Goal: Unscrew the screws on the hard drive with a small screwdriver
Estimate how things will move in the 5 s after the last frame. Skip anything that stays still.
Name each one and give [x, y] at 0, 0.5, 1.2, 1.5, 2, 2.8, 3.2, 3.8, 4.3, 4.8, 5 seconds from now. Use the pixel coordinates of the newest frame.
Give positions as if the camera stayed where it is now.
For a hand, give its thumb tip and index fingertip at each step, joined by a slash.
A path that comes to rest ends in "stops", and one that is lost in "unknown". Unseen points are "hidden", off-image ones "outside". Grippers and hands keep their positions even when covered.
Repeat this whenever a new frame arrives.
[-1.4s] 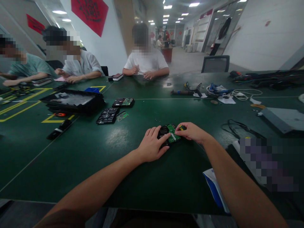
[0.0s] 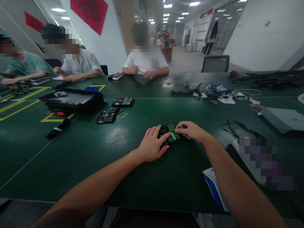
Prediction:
small black and yellow screwdriver: [184, 129] [183, 129] [188, 131] [192, 114] [182, 116] [187, 113] stops
left hand: [168, 147]/[171, 133] [168, 146]/[171, 133] [168, 146]/[170, 133] [168, 146]/[170, 133] [170, 145]/[171, 133] [172, 145]/[176, 131] [174, 142]/[176, 130] [176, 142]/[176, 130] stops
right hand: [175, 130]/[176, 129] [174, 132]/[176, 130] [177, 122]/[178, 124] [189, 112]/[188, 107] [181, 119]/[180, 104] [184, 116]/[190, 102] [184, 116]/[194, 101] [182, 118]/[190, 103] stops

